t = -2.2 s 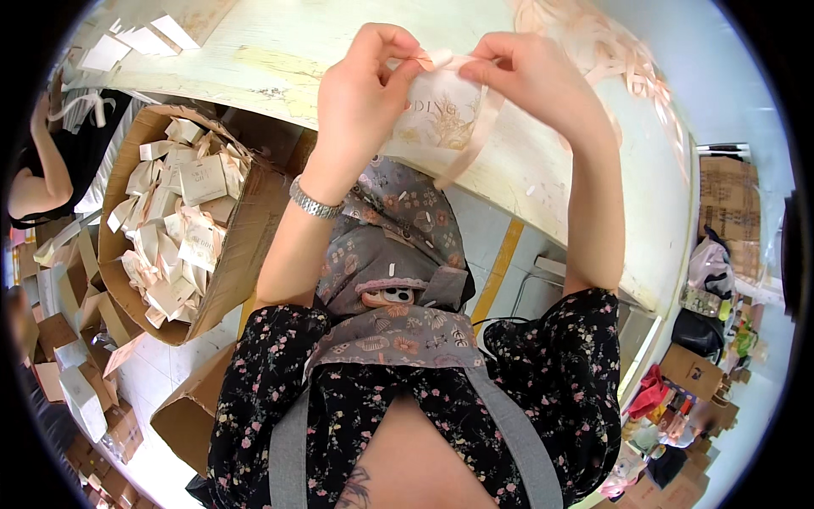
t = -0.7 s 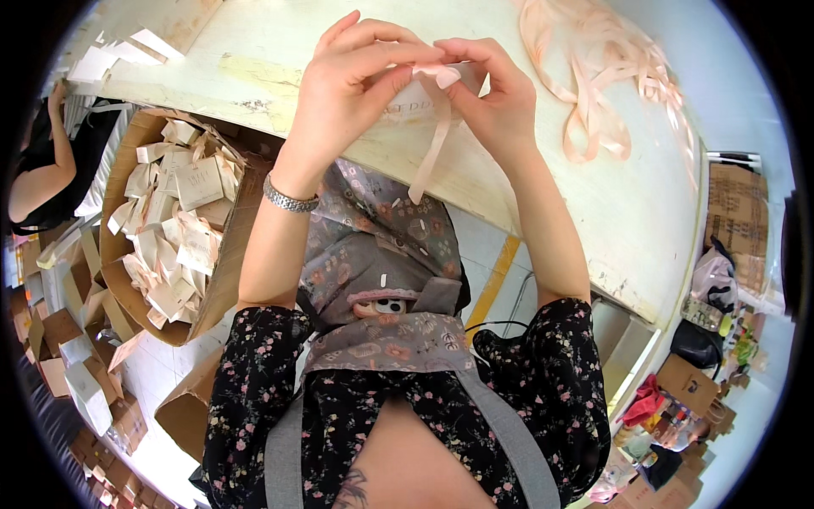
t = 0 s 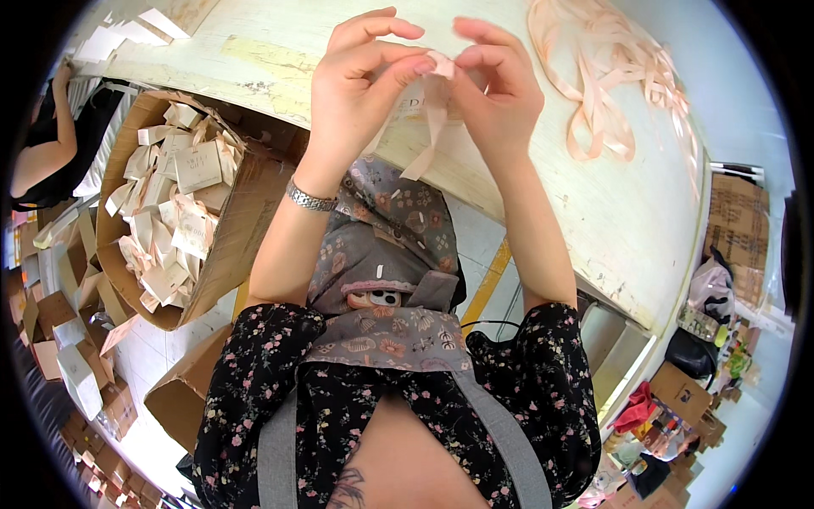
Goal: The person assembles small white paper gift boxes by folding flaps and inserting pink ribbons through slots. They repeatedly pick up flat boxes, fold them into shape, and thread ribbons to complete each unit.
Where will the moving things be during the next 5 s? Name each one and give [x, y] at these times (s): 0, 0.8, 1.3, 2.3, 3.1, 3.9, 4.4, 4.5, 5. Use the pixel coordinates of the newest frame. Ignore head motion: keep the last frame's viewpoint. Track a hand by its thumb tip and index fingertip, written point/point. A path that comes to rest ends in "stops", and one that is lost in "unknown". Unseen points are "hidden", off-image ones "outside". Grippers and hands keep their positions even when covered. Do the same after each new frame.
white paper gift box: [424, 97] [409, 84] [396, 90] [435, 74] [422, 89] [422, 89] [410, 94] [413, 94] [417, 96]
pink satin ribbon: [439, 67] [406, 56] [401, 64] [418, 56] [422, 63] [427, 62] [423, 66] stops
left hand: [416, 64]/[420, 50] [373, 55]/[366, 51] [346, 46]/[333, 47] [418, 50]/[410, 45] [402, 69]/[431, 46] [401, 70]/[420, 44] [389, 64]/[387, 56] [390, 65]/[385, 56] [387, 79]/[404, 53]
right hand: [442, 69]/[457, 59] [455, 58]/[460, 55] [444, 63]/[455, 65] [384, 101]/[392, 92] [458, 45]/[454, 45] [450, 42]/[451, 45] [457, 53]/[459, 54] [456, 57]/[459, 56] [444, 67]/[462, 52]

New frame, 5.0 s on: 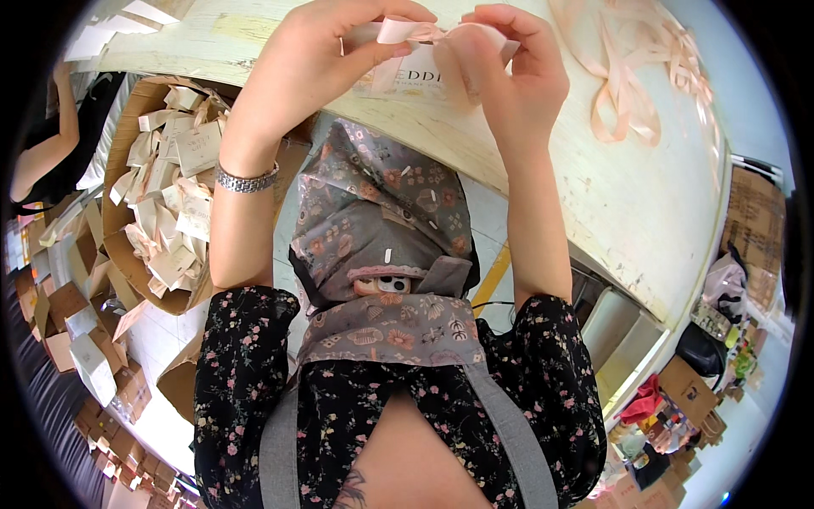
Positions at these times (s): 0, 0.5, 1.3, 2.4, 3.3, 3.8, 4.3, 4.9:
white paper gift box: hidden hidden hidden outside [449, 42] [445, 61] [426, 35] [507, 60]
pink satin ribbon: hidden hidden hidden hidden hidden hidden [619, 84] [600, 34]
left hand: [392, 47]/[411, 18] [407, 59]/outside [423, 33]/[411, 32] [337, 11]/outside outside [377, 22]/[404, 13] [410, 42]/[403, 22] [473, 56]/[484, 31]
right hand: [457, 33]/[477, 17] [447, 60]/[476, 14] [486, 25]/[490, 30] outside [507, 39]/[519, 18] [484, 69]/[457, 37] [630, 33]/[628, 41] [567, 13]/[563, 2]

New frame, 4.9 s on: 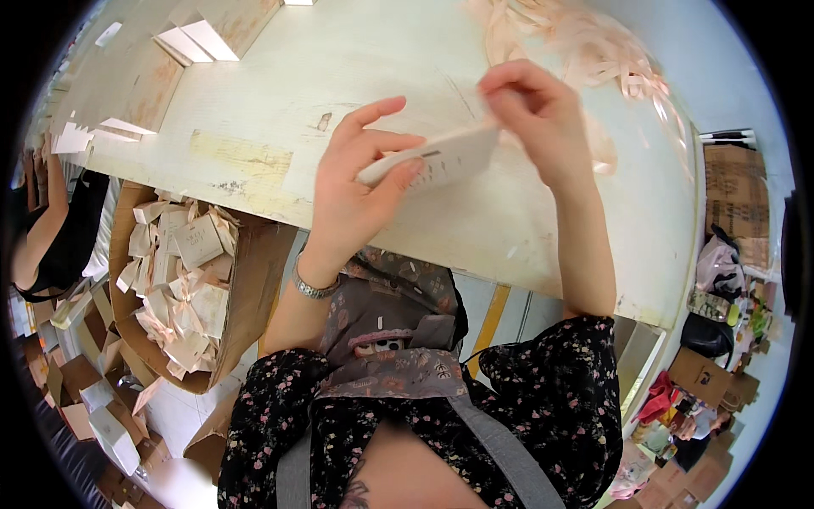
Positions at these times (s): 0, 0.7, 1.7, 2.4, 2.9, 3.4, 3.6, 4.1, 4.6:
white paper gift box: [435, 160] [384, 152] [370, 173] [382, 163] [363, 170] [382, 184] [356, 158] [380, 159] [383, 194]
pink satin ribbon: [511, 108] [397, 154] [305, 140] [406, 84] [401, 80] [385, 144] [364, 122] [380, 141] [381, 188]
left hand: [408, 163]/[412, 141] [380, 172]/[379, 131] [117, 160]/[132, 155] [397, 113]/[391, 99] [366, 93]/[382, 111] [368, 138]/[376, 136] [345, 144]/[345, 137] [343, 161]/[308, 88] [347, 204]/[336, 170]
right hand: [479, 100]/[474, 89] [403, 151]/[401, 157] [349, 174]/[363, 123] [414, 45]/[408, 53] [427, 79]/[415, 82] [381, 116]/[357, 113] [390, 95]/[365, 82] [426, 88]/[444, 28] [429, 205]/[428, 174]

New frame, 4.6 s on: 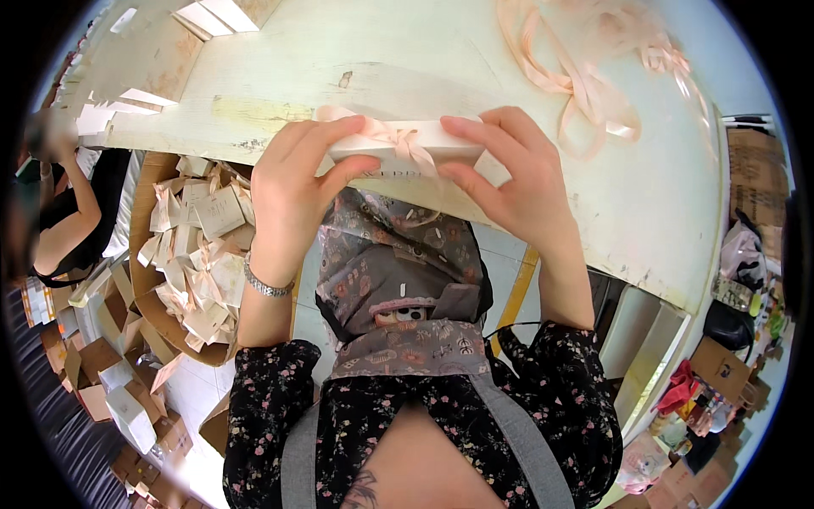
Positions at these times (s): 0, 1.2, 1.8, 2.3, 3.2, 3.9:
white paper gift box: [404, 148] [405, 141] [394, 148] [373, 155] [415, 148] [429, 112]
pink satin ribbon: [402, 140] [403, 129] [385, 130] [367, 163] [404, 113] [420, 112]
left hand: [365, 160]/[352, 123] [393, 118]/[382, 115] [347, 126]/[345, 130] [362, 208]/[374, 198] [395, 115]/[383, 101] [394, 98]/[405, 83]
right hand: [455, 160]/[453, 125] [419, 151]/[439, 142] [424, 144]/[437, 137] [384, 149]/[390, 140] [456, 139]/[463, 133] [421, 142]/[430, 132]

